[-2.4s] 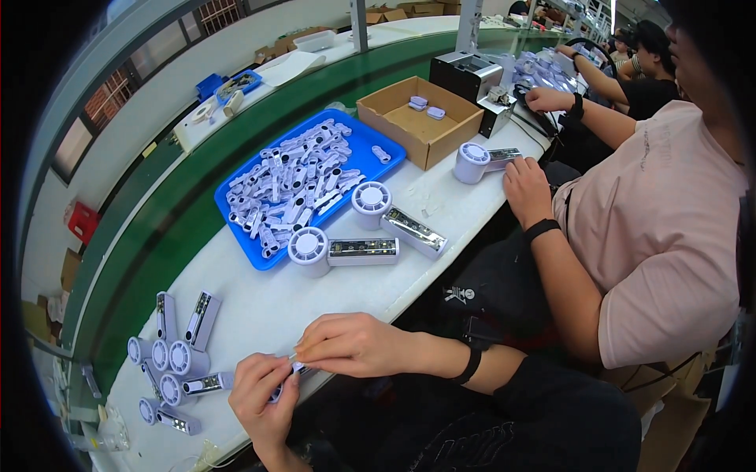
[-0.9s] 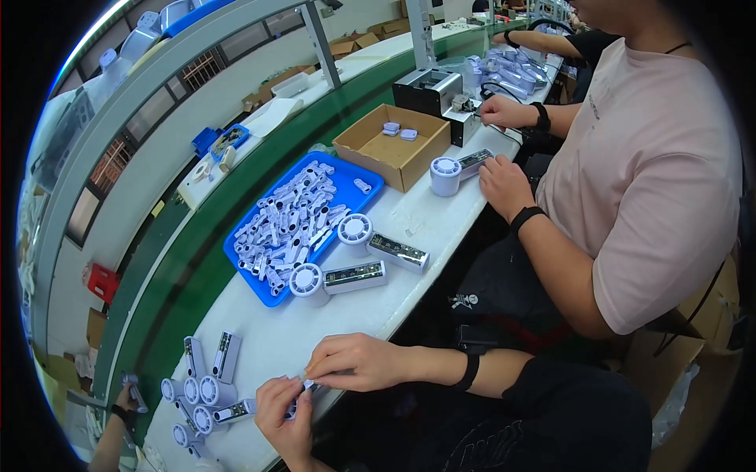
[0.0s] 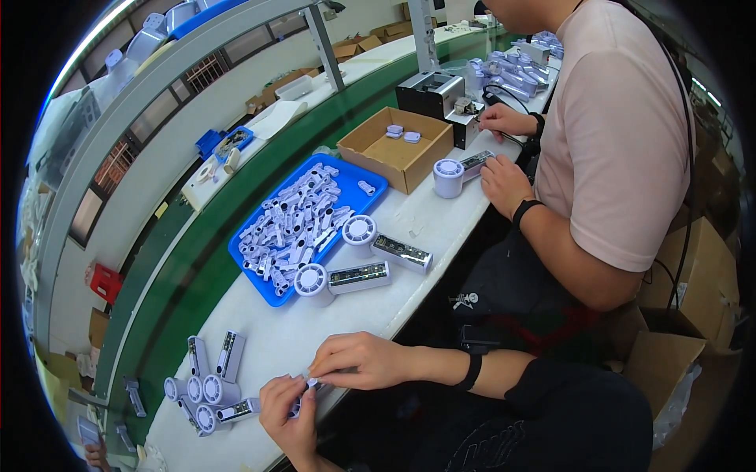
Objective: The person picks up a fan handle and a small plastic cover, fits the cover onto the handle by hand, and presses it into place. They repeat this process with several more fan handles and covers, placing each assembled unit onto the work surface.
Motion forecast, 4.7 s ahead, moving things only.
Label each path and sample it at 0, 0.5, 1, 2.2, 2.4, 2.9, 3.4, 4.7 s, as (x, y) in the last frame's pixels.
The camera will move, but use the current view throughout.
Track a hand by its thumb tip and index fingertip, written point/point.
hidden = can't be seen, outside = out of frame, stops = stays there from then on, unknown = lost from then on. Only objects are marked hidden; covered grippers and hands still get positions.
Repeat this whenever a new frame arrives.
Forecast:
left hand: (311, 393)/(301, 383) (310, 393)/(301, 384) (313, 394)/(304, 385) (314, 396)/(303, 382) (316, 398)/(305, 384) (321, 400)/(307, 383) (330, 394)/(301, 380) (329, 398)/(313, 383)

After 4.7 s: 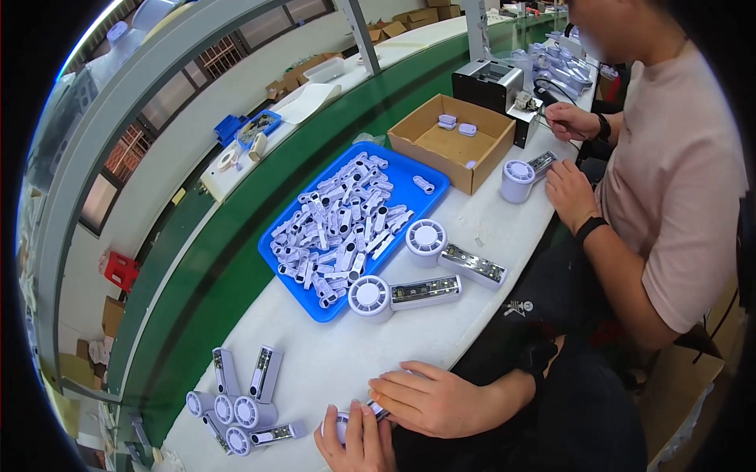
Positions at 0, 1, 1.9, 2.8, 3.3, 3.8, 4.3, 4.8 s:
lavender handheld fan with open handle: (364, 415) (351, 385) hidden hidden hidden hidden hidden (301, 382)
left hand: (382, 421)/(367, 409) (372, 386)/(344, 371) (326, 340)/(325, 350) (344, 356)/(320, 321) (344, 363)/(314, 329) (346, 357)/(316, 332) (351, 376)/(323, 354) (310, 402)/(286, 393)
right hand: (396, 417)/(379, 393) (339, 354)/(347, 353) (330, 339)/(345, 334) (338, 350)/(332, 323) (339, 350)/(343, 336) (332, 346)/(349, 344) (345, 364)/(346, 352) (363, 209)/(363, 200)

